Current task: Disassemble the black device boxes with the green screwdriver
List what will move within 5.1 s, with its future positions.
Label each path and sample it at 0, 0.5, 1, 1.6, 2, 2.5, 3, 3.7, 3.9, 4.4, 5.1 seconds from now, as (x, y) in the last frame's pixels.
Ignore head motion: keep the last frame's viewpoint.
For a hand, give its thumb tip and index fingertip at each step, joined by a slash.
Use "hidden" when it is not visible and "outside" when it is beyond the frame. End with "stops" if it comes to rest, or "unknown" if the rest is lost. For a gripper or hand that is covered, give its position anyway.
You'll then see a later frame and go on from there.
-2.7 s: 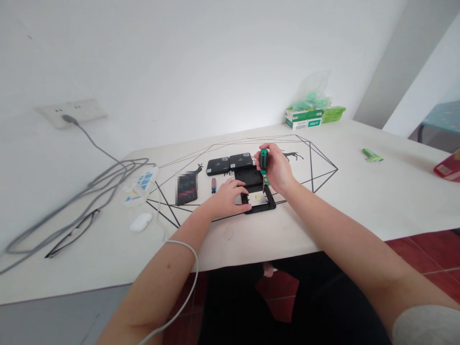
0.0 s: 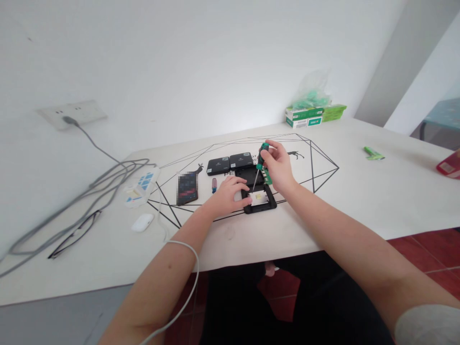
green and black screwdriver: (260, 162) (261, 163) (261, 168) (259, 168) (260, 168) (263, 174) (265, 177) (261, 174) (261, 175) (261, 174) (263, 171)
left hand: (251, 201)/(249, 194) (234, 185)/(235, 185) (250, 204)/(250, 188) (253, 209)/(248, 198) stops
right hand: (260, 150)/(265, 143) (261, 150)/(268, 145) (258, 158)/(259, 149) (255, 164)/(255, 155) (252, 168)/(256, 160) (257, 161)/(261, 158) (261, 162)/(263, 160) (260, 153)/(254, 161) (257, 162)/(255, 162) (257, 159)/(254, 159) (263, 148)/(258, 155)

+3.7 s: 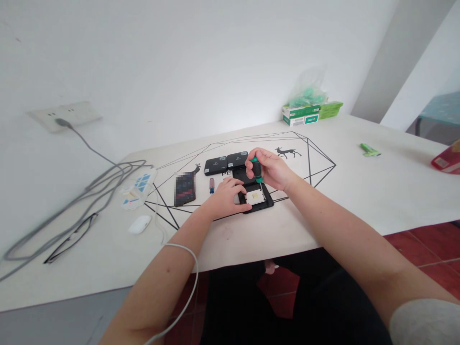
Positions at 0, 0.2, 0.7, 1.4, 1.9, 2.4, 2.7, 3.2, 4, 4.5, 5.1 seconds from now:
green and black screwdriver: (257, 173) (258, 174) (258, 173) (260, 170) (259, 171) (258, 170) (261, 171) (259, 170) (268, 161) (277, 163) (286, 164)
left hand: (251, 208)/(246, 198) (251, 208)/(246, 198) (252, 208)/(246, 198) (251, 208)/(245, 198) (251, 208)/(246, 198) (251, 208)/(246, 198) (251, 208)/(246, 198) (250, 208)/(246, 198) (233, 185)/(234, 187) (220, 184)/(217, 184) (219, 181)/(220, 184)
right hand: (256, 152)/(251, 160) (253, 161)/(252, 161) (254, 158)/(250, 158) (259, 147)/(254, 154) (258, 148)/(252, 154) (256, 146)/(250, 154) (254, 154)/(249, 151) (248, 157)/(249, 151) (265, 144)/(270, 143) unknown

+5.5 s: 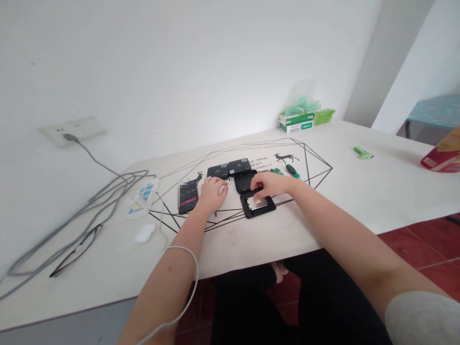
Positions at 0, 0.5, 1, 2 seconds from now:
silver metal plate with yellow pad: (257, 203) (257, 192) (277, 193) (282, 196)
left hand: (226, 188)/(228, 187) (249, 210)/(247, 199) (247, 210)/(245, 203) (218, 185)/(209, 179)
right hand: (257, 196)/(254, 191) (263, 199)/(257, 195) (282, 199)/(273, 192) (273, 174)/(270, 176)

